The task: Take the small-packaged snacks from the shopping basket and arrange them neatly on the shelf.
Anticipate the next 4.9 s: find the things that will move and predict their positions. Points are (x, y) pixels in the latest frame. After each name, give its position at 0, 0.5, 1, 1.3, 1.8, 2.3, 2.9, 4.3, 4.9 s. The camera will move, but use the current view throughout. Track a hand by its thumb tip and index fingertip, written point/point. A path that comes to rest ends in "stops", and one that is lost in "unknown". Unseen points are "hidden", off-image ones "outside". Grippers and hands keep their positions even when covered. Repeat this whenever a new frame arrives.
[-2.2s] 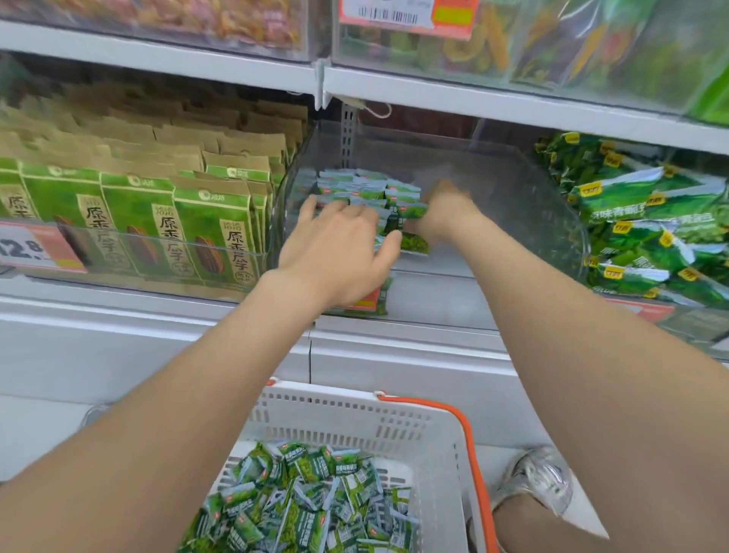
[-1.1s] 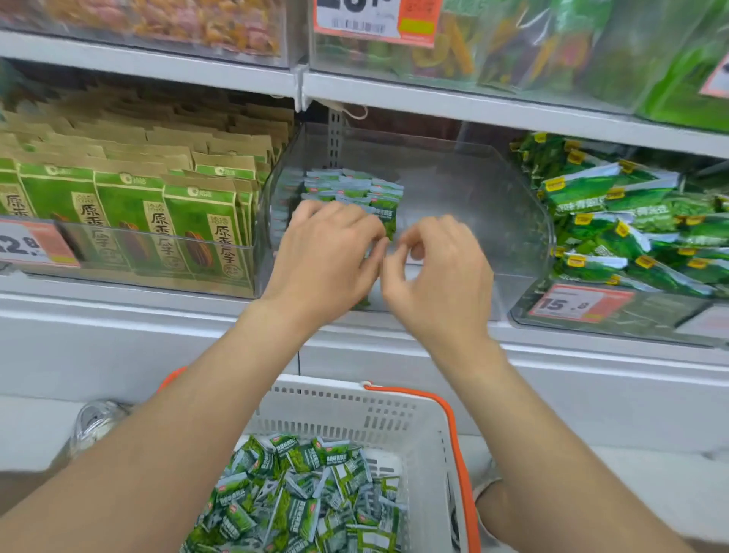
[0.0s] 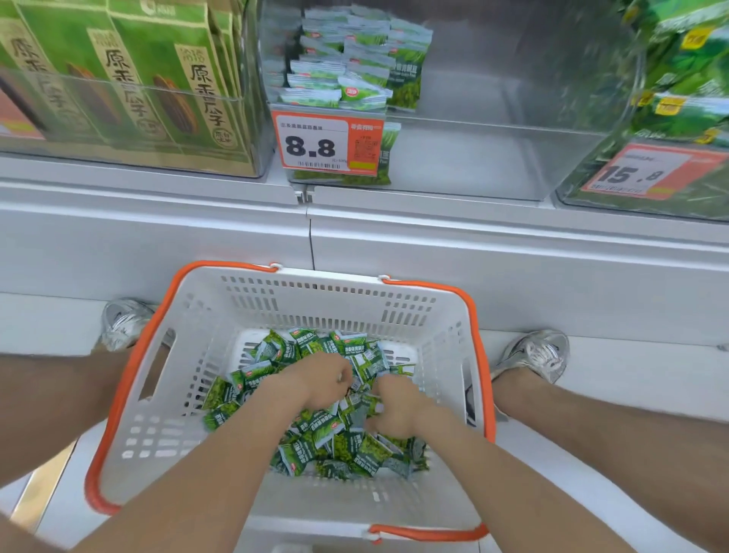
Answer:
small green pea snack packet: hidden (366, 345) (364, 326) (365, 313) (464, 16) (408, 79) (405, 74) (408, 84) (408, 84)
left hand: (346, 380)/(349, 381) (351, 333)/(357, 330) (343, 307)/(346, 318) (346, 287)/(349, 303) (354, 104)/(374, 94) (385, 78)/(365, 108) (383, 77)/(368, 99) (317, 390)/(333, 386) (361, 327)/(363, 334)
right hand: (366, 425)/(384, 409) (369, 332)/(379, 318) (368, 334)/(372, 341) (366, 303)/(370, 307) (474, 18)/(476, 22) (411, 79)/(419, 76) (418, 60)/(438, 60) (406, 390)/(406, 398) (374, 363)/(374, 350)

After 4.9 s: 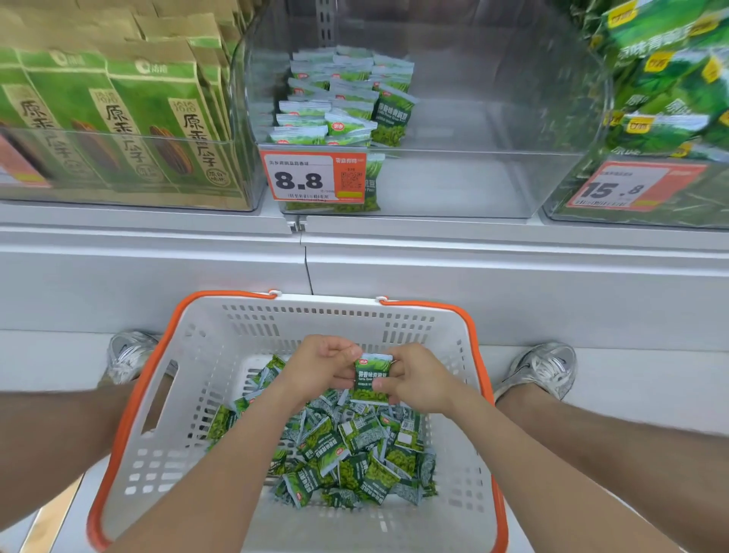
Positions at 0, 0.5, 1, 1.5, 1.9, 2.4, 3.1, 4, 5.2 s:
small green pea snack packet: (371, 379) (421, 213) (402, 121) (393, 116) stops
left hand: (361, 350)/(363, 357) (343, 172)/(363, 180) (362, 104)/(362, 120) (367, 119)/(368, 132) (363, 118)/(364, 128) (355, 102)/(339, 121) (367, 374)/(369, 382) (350, 390)/(359, 391) (335, 235)/(346, 221)
right hand: (375, 385)/(375, 372) (412, 210)/(415, 194) (387, 120)/(418, 107) (381, 116)/(406, 83) (411, 123)/(404, 120) (441, 100)/(424, 108) (432, 402)/(432, 408) (397, 416)/(397, 400) (387, 217)/(391, 199)

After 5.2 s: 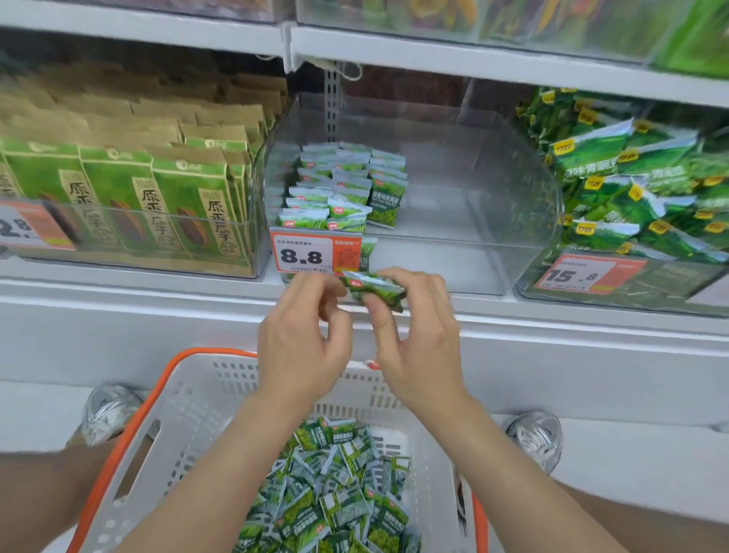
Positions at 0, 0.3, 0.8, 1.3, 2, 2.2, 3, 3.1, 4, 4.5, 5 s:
small green pea snack packet: (374, 288) (411, 178) (385, 210) (382, 207) (384, 208) (384, 208) (384, 208) (384, 208) (384, 208) (384, 208) hidden
small green pea snack packet: hidden hidden hidden hidden hidden hidden (366, 460) (363, 447) (365, 393) (387, 314) (392, 208)
left hand: (331, 306)/(341, 294) (350, 227)/(344, 206) (348, 258)/(335, 246) (351, 258)/(339, 239) (355, 463)/(347, 471) (354, 498)/(343, 509) (346, 457)/(348, 452) (345, 440)/(346, 444) (358, 411)/(356, 395) (366, 333)/(361, 319) (332, 284)/(340, 223)
right hand: (377, 294)/(382, 279) (407, 180)/(420, 166) (381, 209)/(404, 181) (401, 181)/(418, 188) (413, 494)/(413, 492) (428, 545)/(415, 543) (377, 440)/(394, 461) (374, 420)/(392, 447) (365, 391)/(360, 381) (380, 318)/(384, 306) (386, 211)/(411, 198)

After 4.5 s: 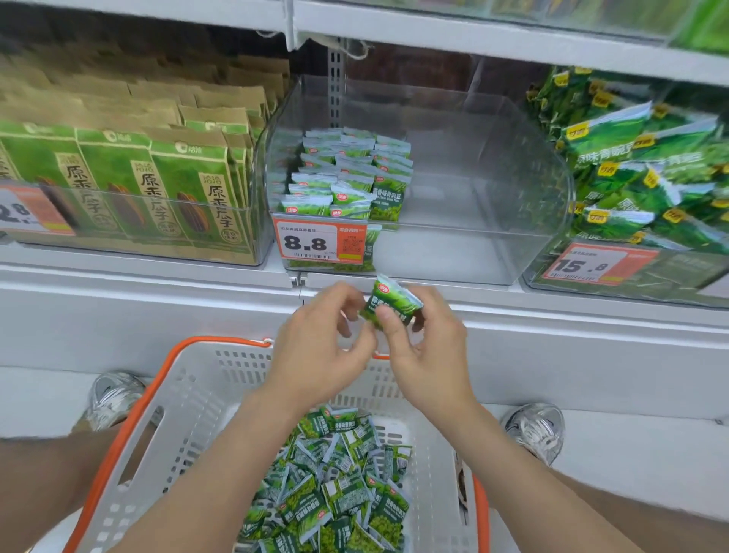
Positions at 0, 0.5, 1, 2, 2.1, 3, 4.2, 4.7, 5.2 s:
small green pea snack packet: (391, 303) (397, 195) (387, 201) (389, 198) (389, 198) (389, 198) (389, 198) hidden hidden
small green pea snack packet: hidden hidden hidden hidden hidden (374, 432) (447, 170) (390, 206) (386, 208)
left hand: (370, 322)/(365, 308) (335, 272)/(343, 210) (336, 276)/(344, 212) (340, 369)/(350, 377) (332, 396)/(343, 404) (371, 434)/(360, 421) (355, 256)/(350, 202) (349, 268)/(347, 220) (348, 272)/(347, 218)
right hand: (384, 307)/(388, 295) (391, 198)/(416, 185) (382, 202)/(416, 181) (384, 385)/(375, 382) (386, 409)/(376, 404) (387, 438)/(393, 447) (446, 164)/(458, 165) (394, 202)/(411, 188) (401, 202)/(409, 216)

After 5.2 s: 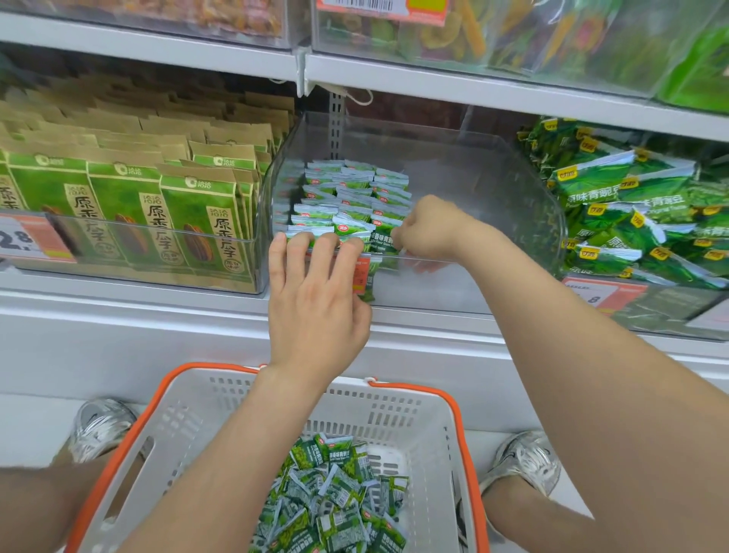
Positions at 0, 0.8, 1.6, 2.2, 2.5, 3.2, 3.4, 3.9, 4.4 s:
small green pea snack packet: hidden hidden hidden (371, 451) (373, 389) (396, 240) (390, 248) (388, 243) (393, 257)
left hand: (350, 303)/(349, 250) (369, 447)/(368, 447) (349, 522)/(360, 489) (370, 473)/(368, 441) (364, 395)/(371, 381) (356, 310)/(357, 250) (351, 311)/(357, 250) (350, 312)/(358, 250) (350, 310)/(363, 256)
right hand: (401, 234)/(408, 247) (404, 467)/(399, 466) (403, 518)/(398, 519) (368, 449)/(382, 440) (375, 391)/(371, 375) (395, 247)/(410, 230) (392, 258)/(407, 235) (399, 247)/(415, 242) (409, 279)/(395, 279)

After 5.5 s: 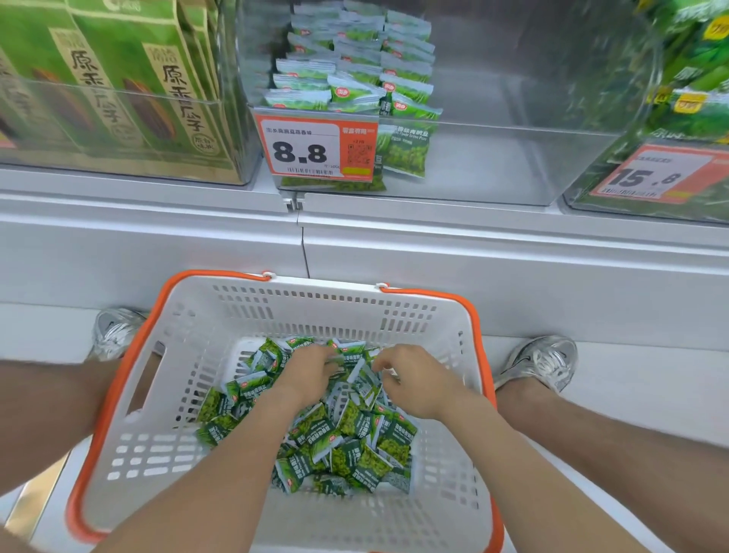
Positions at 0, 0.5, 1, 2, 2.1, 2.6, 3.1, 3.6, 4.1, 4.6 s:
small green pea snack packet: hidden (378, 339) (399, 254) (404, 132) (404, 132) (406, 137) (413, 134) stops
left hand: (335, 363)/(337, 355) (365, 311)/(377, 323) (380, 217)/(382, 238) (363, 159)/(350, 130) (363, 159)/(350, 130) (360, 161)/(356, 116) (377, 269)/(370, 263) (339, 455)/(343, 426) (357, 435)/(352, 421) (376, 373)/(363, 354)
right hand: (388, 372)/(375, 369) (375, 356)/(371, 336) (389, 260)/(403, 261) (404, 131)/(430, 115) (396, 129)/(426, 107) (441, 101)/(457, 117) (419, 231)/(412, 229) (418, 399)/(416, 404) (412, 416)/(414, 421) (386, 349)/(397, 347)

